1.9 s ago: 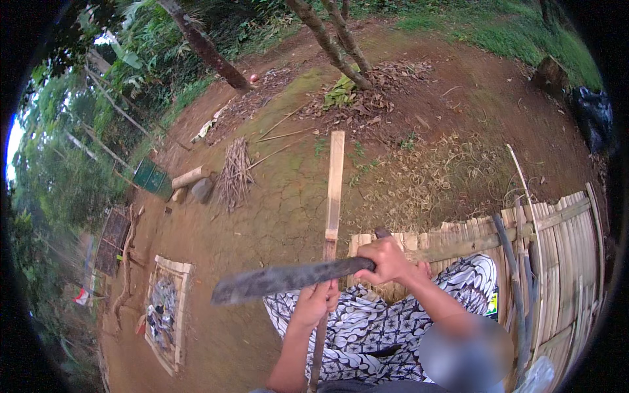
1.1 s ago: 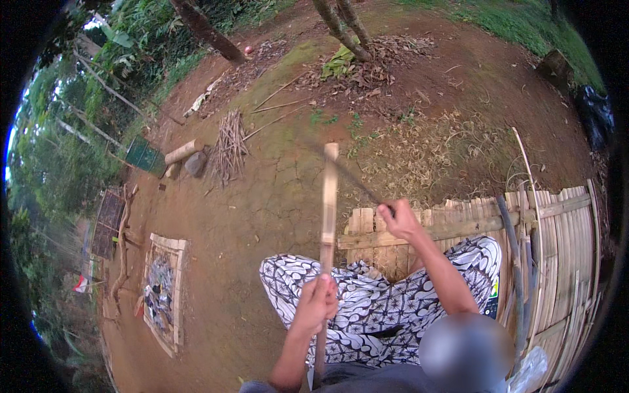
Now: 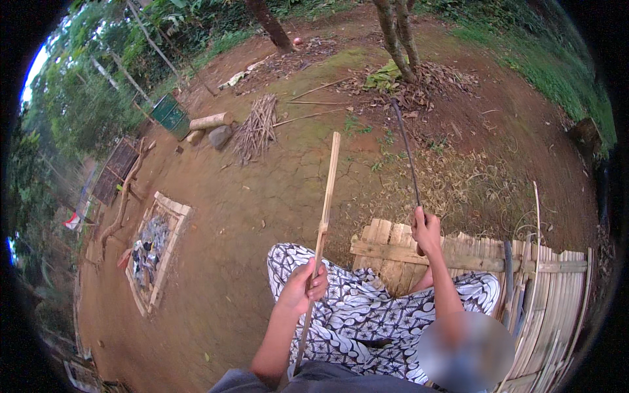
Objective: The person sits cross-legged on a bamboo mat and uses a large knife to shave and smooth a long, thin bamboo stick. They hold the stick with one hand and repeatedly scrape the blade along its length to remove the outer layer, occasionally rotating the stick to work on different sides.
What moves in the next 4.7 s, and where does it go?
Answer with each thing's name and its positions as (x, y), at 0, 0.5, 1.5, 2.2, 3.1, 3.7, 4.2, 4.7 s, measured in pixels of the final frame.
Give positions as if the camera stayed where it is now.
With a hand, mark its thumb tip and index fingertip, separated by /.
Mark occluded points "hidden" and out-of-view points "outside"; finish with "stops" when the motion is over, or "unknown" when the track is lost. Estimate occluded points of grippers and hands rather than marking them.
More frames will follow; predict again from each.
large dark machete: (410, 165) (322, 249) (369, 199) (343, 219) (337, 224) (317, 273) (317, 290) (340, 227)
long thin bamboo stick: (319, 251) (353, 254) (335, 254) (336, 256) (333, 255) (345, 264) (352, 267) (360, 269)
left hand: (308, 258)/(320, 274) (347, 262)/(350, 275) (329, 267)/(334, 286) (335, 269)/(339, 279) (335, 271)/(335, 284) (340, 279)/(341, 291) (346, 283)/(349, 297) (354, 280)/(355, 293)
right hand: (415, 209)/(413, 224) (368, 263)/(382, 252) (392, 232)/(399, 234) (375, 252)/(385, 246) (374, 253)/(381, 249) (365, 271)/(374, 259) (366, 271)/(375, 259) (379, 255)/(384, 251)

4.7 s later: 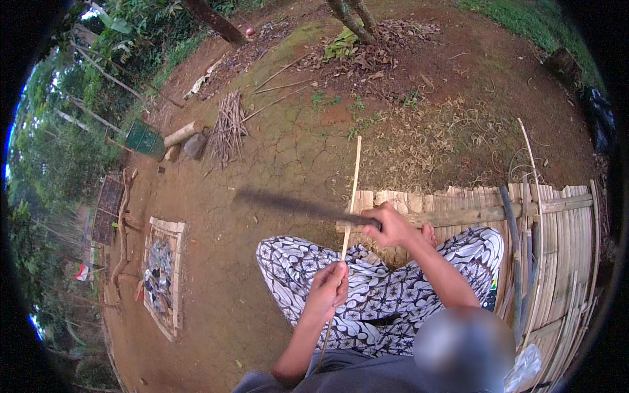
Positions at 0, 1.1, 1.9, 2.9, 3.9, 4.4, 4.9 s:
large dark machete: (314, 211) (321, 276) (317, 227) (316, 279) (340, 218) (362, 183) (381, 173)
long thin bamboo stick: (344, 251) (335, 257) (312, 251) (331, 252) (359, 240) (271, 242) (307, 247)
left hand: (341, 264)/(345, 277) (331, 271)/(338, 277) (307, 260)/(319, 269) (327, 266)/(337, 277) (352, 262)/(356, 272) (273, 255)/(274, 256) (312, 257)/(313, 265)
right hand: (361, 232)/(368, 225) (359, 255)/(366, 234) (359, 235)/(368, 223) (359, 252)/(372, 233) (367, 224)/(388, 211) (383, 199)/(403, 195) (383, 189)/(390, 195)

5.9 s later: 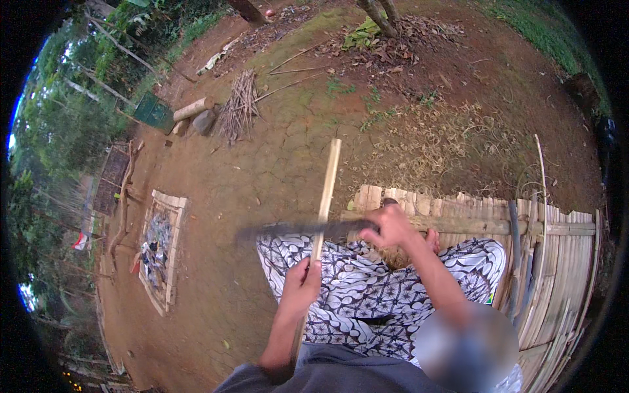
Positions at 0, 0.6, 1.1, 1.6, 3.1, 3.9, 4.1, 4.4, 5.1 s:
large dark machete: (314, 228) (329, 184) (360, 159) (305, 236) (325, 187) (301, 264) (324, 198) (299, 265) (329, 193)
long thin bamboo stick: (316, 251) (312, 244) (322, 252) (314, 246) (315, 240) (331, 241) (320, 241) (330, 241) (315, 240)
left hand: (320, 263)/(322, 273) (311, 259)/(316, 276) (315, 269)/(324, 287) (316, 264)/(318, 277) (320, 260)/(321, 268) (331, 263)/(333, 272) (325, 262)/(326, 271) (330, 263)/(332, 272) (316, 261)/(317, 269)
right hand: (359, 234)/(369, 220) (365, 223)/(373, 214) (376, 205)/(383, 204) (357, 244)/(369, 230) (366, 221)/(379, 214) (351, 253)/(366, 235) (366, 224)/(377, 218) (350, 256)/(363, 237) (368, 219)/(376, 211)

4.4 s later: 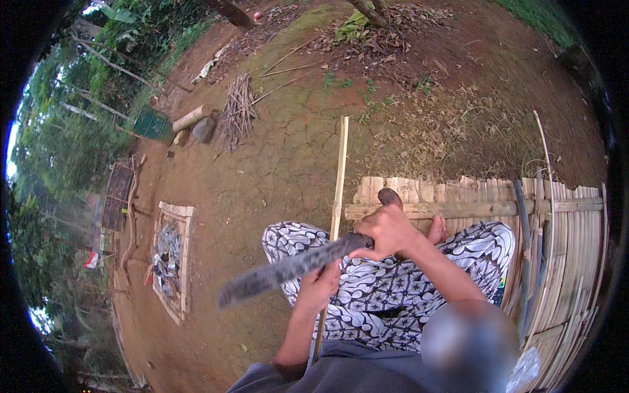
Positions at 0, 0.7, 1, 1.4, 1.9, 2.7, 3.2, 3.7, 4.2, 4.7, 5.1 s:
large dark machete: (305, 262) (330, 188) (307, 262) (313, 229) (310, 233) (322, 214) (321, 215) (333, 197) (351, 168) (339, 179) (326, 198)
long thin bamboo stick: (334, 236) (319, 236) (332, 236) (338, 238) (337, 238) (329, 242) (321, 242) (318, 241) (324, 242) (326, 245) (322, 251)
left hand: (336, 258)/(339, 267) (321, 257)/(323, 265) (334, 259)/(334, 272) (339, 258)/(339, 267) (337, 260)/(344, 264) (325, 261)/(338, 262) (323, 261)/(330, 265) (324, 262)/(328, 264) (328, 267)/(331, 267) (328, 269)/(328, 265) (322, 275)/(326, 275)
right hand: (355, 250)/(368, 230) (372, 211)/(380, 202) (358, 244)/(374, 225) (365, 231)/(378, 215) (363, 238)/(375, 220) (366, 218)/(377, 206) (368, 222)/(380, 209) (373, 210)/(383, 204) (377, 196)/(390, 196) (372, 202)/(387, 199) (372, 199)/(385, 198)

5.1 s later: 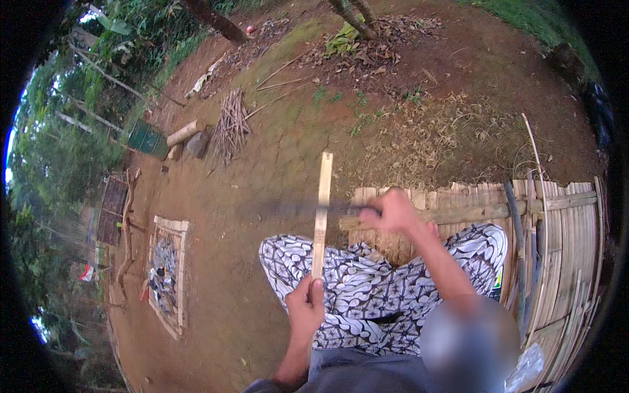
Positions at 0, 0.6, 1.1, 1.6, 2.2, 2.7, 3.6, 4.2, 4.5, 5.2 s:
large dark machete: (319, 209) (353, 164) (331, 191) (367, 168) (340, 157) (297, 228) (380, 134) (299, 244) (333, 177) (306, 213)
long thin bamboo stick: (317, 260) (325, 262) (306, 275) (322, 268) (316, 261) (325, 250) (317, 247) (324, 253) (316, 255) (321, 265)
left hand: (318, 284)/(322, 284) (327, 278)/(331, 282) (313, 296)/(310, 304) (312, 301)/(313, 308) (317, 281)/(319, 297) (314, 263)/(325, 284) (315, 248)/(324, 260) (325, 239)/(333, 250) (318, 243)/(325, 257) (326, 267)/(332, 250)
right hand: (364, 209)/(377, 207) (377, 194)/(387, 203) (361, 218)/(373, 218) (386, 187)/(401, 196) (373, 197)/(380, 209) (353, 243)/(366, 231) (396, 174)/(399, 193) (353, 249)/(370, 232) (370, 204)/(383, 201) (356, 230)/(371, 226)

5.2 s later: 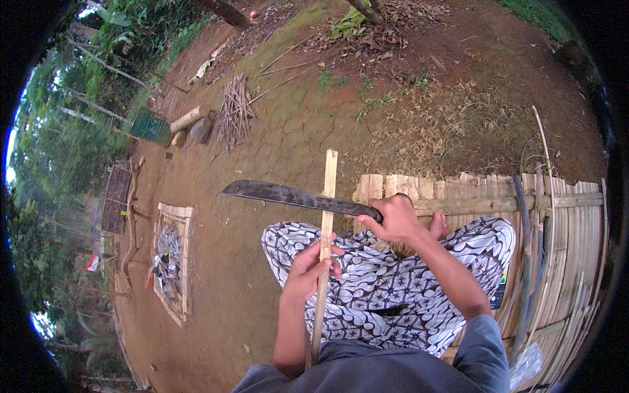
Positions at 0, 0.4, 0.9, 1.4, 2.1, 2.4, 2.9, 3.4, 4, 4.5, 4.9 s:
large dark machete: (310, 200) (302, 242) (310, 213) (322, 189) (306, 235) (316, 197) (322, 186) (379, 127) (308, 246) (329, 196) (340, 193)
long thin bamboo stick: (324, 255) (326, 257) (321, 255) (319, 256) (325, 257) (319, 259) (324, 260) (331, 253) (331, 251) (340, 259) (350, 252)
left hand: (330, 257)/(336, 239) (331, 258)/(338, 251) (328, 258)/(335, 245) (327, 258)/(332, 246) (332, 261)/(333, 249) (326, 263)/(326, 249) (330, 268)/(329, 255) (335, 274)/(333, 254) (332, 252)/(340, 257) (343, 271)/(348, 253) (350, 265)/(363, 252)
right hand: (361, 219)/(377, 215) (349, 246)/(365, 233) (355, 228)/(370, 218) (360, 210)/(372, 207) (352, 240)/(368, 226) (360, 213)/(374, 207) (365, 210)/(381, 205) (402, 162)/(410, 176) (357, 244)/(365, 220) (379, 204)/(386, 194) (371, 205)/(392, 202)

